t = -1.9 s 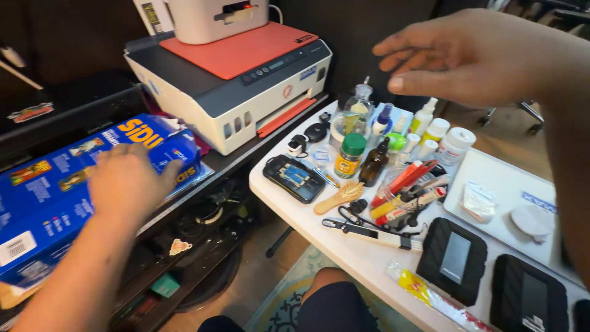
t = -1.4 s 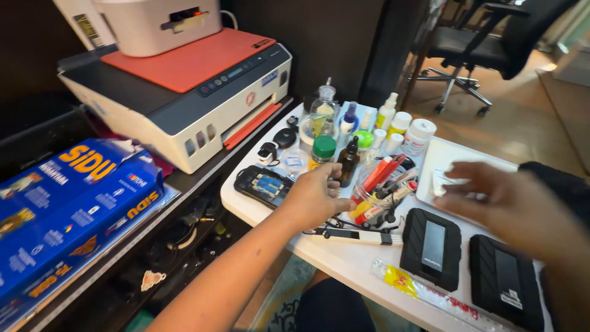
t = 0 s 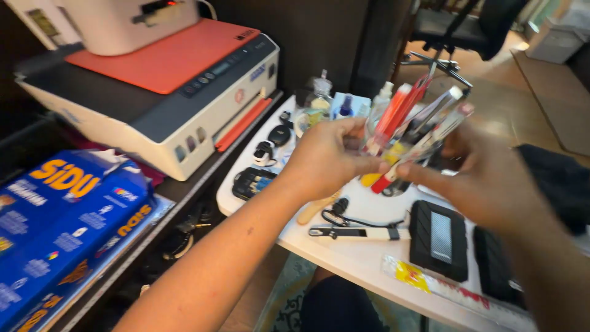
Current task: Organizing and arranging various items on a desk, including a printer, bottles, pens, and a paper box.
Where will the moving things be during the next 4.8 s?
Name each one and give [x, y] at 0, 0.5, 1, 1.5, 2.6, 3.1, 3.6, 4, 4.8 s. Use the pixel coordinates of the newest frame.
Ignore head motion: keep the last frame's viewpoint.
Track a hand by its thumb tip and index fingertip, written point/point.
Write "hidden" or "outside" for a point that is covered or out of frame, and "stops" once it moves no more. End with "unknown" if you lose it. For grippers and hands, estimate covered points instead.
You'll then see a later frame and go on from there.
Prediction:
clear jar of pens and markers: [402, 146] outside outside outside outside outside outside hidden hidden
left hand: [385, 170]/[380, 141] [64, 3]/outside outside outside outside outside [51, 87]/outside [359, 100]/[336, 74] [364, 147]/[353, 131]
right hand: [401, 176]/[415, 148] [118, 1]/outside outside outside outside outside [60, 110]/[5, 57] [347, 110]/[338, 92] [360, 171]/[368, 147]

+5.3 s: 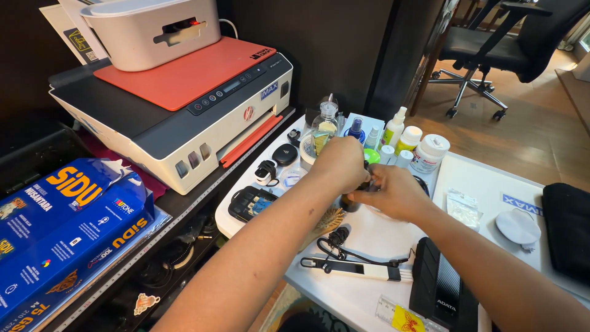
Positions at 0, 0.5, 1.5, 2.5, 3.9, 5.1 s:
brown glass dropper bottle: [352, 197] [394, 222] [392, 234] [392, 234] hidden hidden
black pen: hidden [344, 174] [344, 174] hidden outside outside
left hand: [366, 180]/[353, 169] [415, 210]/[400, 194] [338, 157]/[343, 148] [322, 174]/[325, 163] outside outside
right hand: [351, 200]/[365, 186] [394, 225]/[416, 216] [360, 179]/[355, 175] [341, 190]/[350, 185] outside outside

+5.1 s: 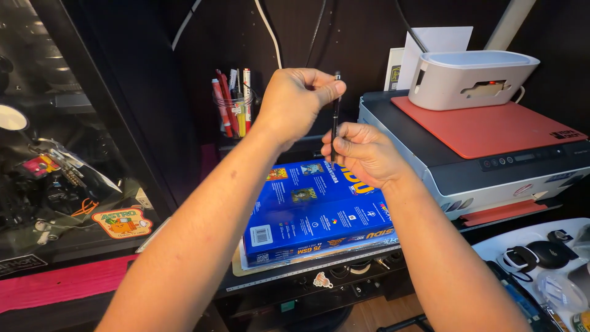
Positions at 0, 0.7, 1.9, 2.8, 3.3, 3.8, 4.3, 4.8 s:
clear jar of pens and markers: [236, 111] [236, 111] [233, 111] [218, 96] [245, 117] stops
black pen: [335, 118] [325, 115] [240, 72] [229, 89] hidden hidden hidden hidden
left hand: [343, 86]/[341, 88] [333, 91]/[322, 98] [221, 105]/[221, 93] [235, 116]/[222, 92] [396, 168]/[403, 138] outside outside outside
right hand: [338, 141]/[332, 140] [316, 146]/[318, 141] [236, 52]/[239, 46] [238, 98]/[240, 72] [397, 164]/[405, 135] outside outside outside

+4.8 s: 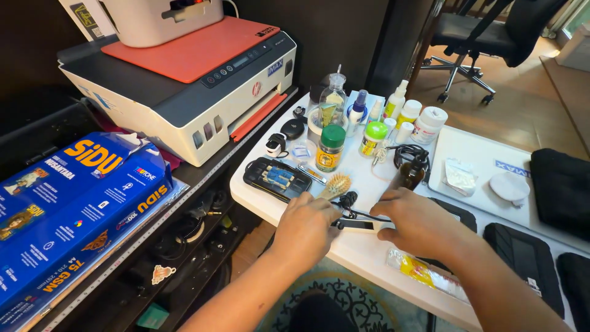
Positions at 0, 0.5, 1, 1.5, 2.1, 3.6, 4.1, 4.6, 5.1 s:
white and black cleaning brush: [367, 224] [365, 233] [361, 149] [236, 146] [112, 144] outside outside stops
left hand: [336, 235]/[338, 220] [337, 213]/[333, 209] [325, 174]/[327, 163] [190, 110]/[195, 85] [10, 102]/[32, 109] outside outside [40, 120]/outside [286, 129]/[260, 91]
right hand: [383, 239]/[370, 216] [380, 241]/[369, 225] [369, 175]/[363, 168] [245, 158]/[224, 167] [163, 197]/[148, 181] outside outside [58, 111]/[58, 84] [319, 80]/[314, 70]

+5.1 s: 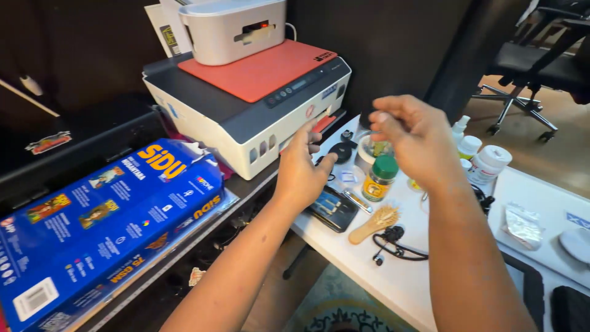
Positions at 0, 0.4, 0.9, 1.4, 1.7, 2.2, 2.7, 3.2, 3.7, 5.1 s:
clear bottle with green-yellow label: [384, 132] [384, 132] [384, 132] [384, 132] [384, 132] [386, 138] [393, 130] [327, 34] [173, 28] [152, 41]
left hand: [335, 157]/[313, 118] [329, 171]/[314, 141] [351, 167]/[335, 138] [361, 156]/[353, 132] [373, 139]/[368, 125] [377, 150]/[382, 124] [387, 136]/[389, 118] [325, 35]/[317, 16] [177, 53]/[169, 39] [145, 53]/[146, 62]
right hand: [378, 117]/[373, 105] [403, 134]/[401, 125] [430, 128]/[427, 119] [420, 125]/[433, 110] [401, 129]/[422, 111] [390, 149]/[402, 131] [394, 142]/[404, 128] [330, 60]/[340, 17] [184, 51]/[175, 36] [192, 62]/[189, 55]

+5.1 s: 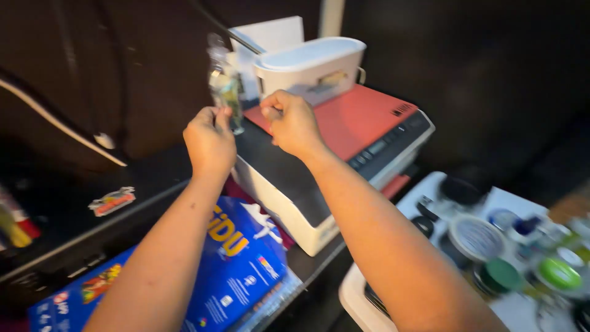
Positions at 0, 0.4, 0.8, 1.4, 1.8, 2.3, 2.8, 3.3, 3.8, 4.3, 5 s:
roll of grey tape: [473, 243] [473, 243] [473, 243] [483, 236] [482, 235] [501, 200] [358, 171] [160, 163] [162, 138] stops
left hand: [227, 107]/[225, 114] [402, 125]/[390, 131] [472, 210]/[445, 200] [464, 228]/[446, 221] [453, 226]/[440, 213] [462, 182]/[451, 173] [325, 139]/[305, 126] [134, 139]/[150, 154] [142, 130]/[147, 123] [137, 128]/[146, 124] [130, 127]/[137, 124]
right hand: [269, 115]/[266, 107] [431, 114]/[433, 152] [526, 229]/[508, 226] [517, 255]/[481, 240] [514, 264]/[483, 244] [521, 222]/[504, 203] [361, 220]/[365, 146] [163, 200]/[172, 141] [161, 170]/[174, 126] [161, 171]/[175, 115] [161, 173]/[193, 111]

